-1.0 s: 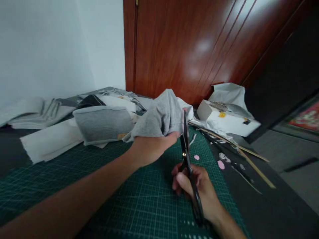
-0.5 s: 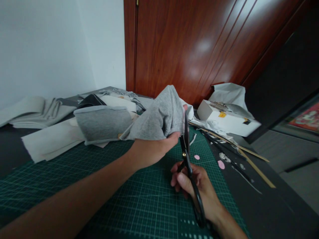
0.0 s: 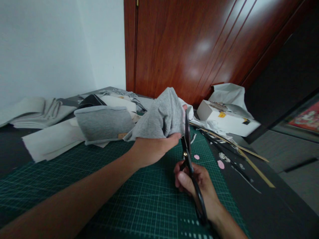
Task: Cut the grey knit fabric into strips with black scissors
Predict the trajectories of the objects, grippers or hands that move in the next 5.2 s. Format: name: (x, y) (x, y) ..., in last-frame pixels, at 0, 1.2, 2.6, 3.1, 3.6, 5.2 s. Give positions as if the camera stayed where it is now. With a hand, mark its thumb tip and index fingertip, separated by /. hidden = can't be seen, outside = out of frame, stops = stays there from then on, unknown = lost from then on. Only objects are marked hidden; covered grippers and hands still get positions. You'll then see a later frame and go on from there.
grey knit fabric: (162, 118) (160, 116) hidden (157, 119) (158, 119) (155, 117)
black scissors: (189, 163) (190, 163) (188, 167) (190, 170) (190, 173) (188, 176)
left hand: (180, 130)/(183, 106) (182, 130)/(186, 118) unknown
right hand: (175, 173)/(176, 177) (173, 172)/(178, 179) (170, 177)/(180, 184) (170, 188)/(179, 191) (172, 184)/(177, 195) (170, 191)/(175, 196)

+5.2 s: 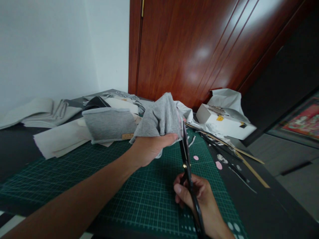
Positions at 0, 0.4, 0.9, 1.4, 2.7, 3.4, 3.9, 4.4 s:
grey knit fabric: (159, 119) (163, 123) (164, 126) (165, 126) (159, 121) (160, 121) (161, 120) (159, 118)
left hand: (180, 135)/(181, 117) (183, 140)/(181, 114) (187, 144)/(187, 116) (187, 145)/(187, 116) (179, 124)/(174, 117) (175, 130)/(171, 115) (173, 131)/(168, 123) (180, 124)/(173, 118)

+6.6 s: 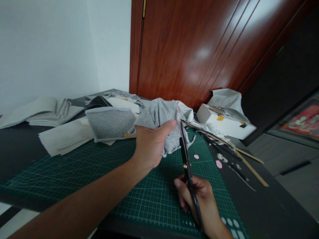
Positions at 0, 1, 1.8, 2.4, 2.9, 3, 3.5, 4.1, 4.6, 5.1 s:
grey knit fabric: (159, 115) (163, 118) (163, 118) (165, 132) (165, 132) (165, 133) (158, 118) (158, 118) (162, 114) (157, 114)
left hand: (181, 121)/(174, 110) (183, 125)/(178, 118) (182, 124)/(174, 116) (178, 117)/(174, 121) (179, 120)/(174, 117) (180, 117)/(176, 117) (179, 117)/(174, 117) (176, 121)/(169, 117) (177, 123)/(170, 115) (180, 120)/(171, 116)

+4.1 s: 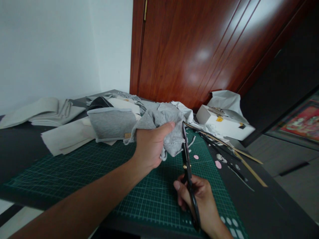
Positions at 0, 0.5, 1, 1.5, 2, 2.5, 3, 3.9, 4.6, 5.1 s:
left hand: (177, 122)/(170, 118) (178, 124)/(171, 116) (181, 121)/(173, 117) (179, 121)/(172, 123) (181, 122)/(176, 117) (180, 121)/(175, 122) (180, 121)/(176, 122) (182, 128)/(178, 123) (183, 132)/(179, 128) (185, 132)/(179, 126)

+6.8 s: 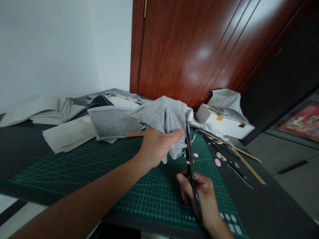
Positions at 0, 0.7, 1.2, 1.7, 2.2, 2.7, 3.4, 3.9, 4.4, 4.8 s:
grey knit fabric: (165, 117) (163, 118) (167, 118) (166, 126) (165, 135) (166, 133) (161, 117) (161, 118) (161, 119) (159, 120)
left hand: (185, 129)/(179, 127) (177, 126)/(178, 121) (175, 126)/(174, 115) unknown
right hand: (176, 173)/(179, 186) (175, 175)/(179, 190) (174, 176)/(180, 191) (174, 176)/(178, 190) (173, 177)/(178, 192) (174, 177)/(178, 191) (173, 178)/(178, 190) (172, 181)/(180, 190) (173, 181)/(179, 190) (172, 184)/(179, 192)

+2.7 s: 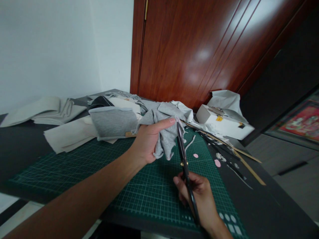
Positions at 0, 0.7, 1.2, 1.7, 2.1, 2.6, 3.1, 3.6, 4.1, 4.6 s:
grey knit fabric: (165, 133) (161, 118) (161, 118) (161, 119) (159, 120) (160, 122) stops
left hand: (178, 121)/(176, 117) (178, 121)/(179, 114) (180, 121)/(178, 116) (182, 120)/(180, 117) (181, 120)/(179, 120) (183, 122)/(180, 122) (184, 122)/(183, 122) (185, 123)/(184, 122) (185, 123)/(185, 121) (185, 123)/(186, 124)
right hand: (173, 177)/(178, 191) (173, 178)/(178, 190) (172, 181)/(180, 190) (172, 181)/(179, 190) (172, 183)/(178, 192) (171, 183)/(177, 189) (173, 181)/(177, 189) (173, 181)/(177, 189) (174, 180)/(176, 187) (174, 177)/(176, 186)

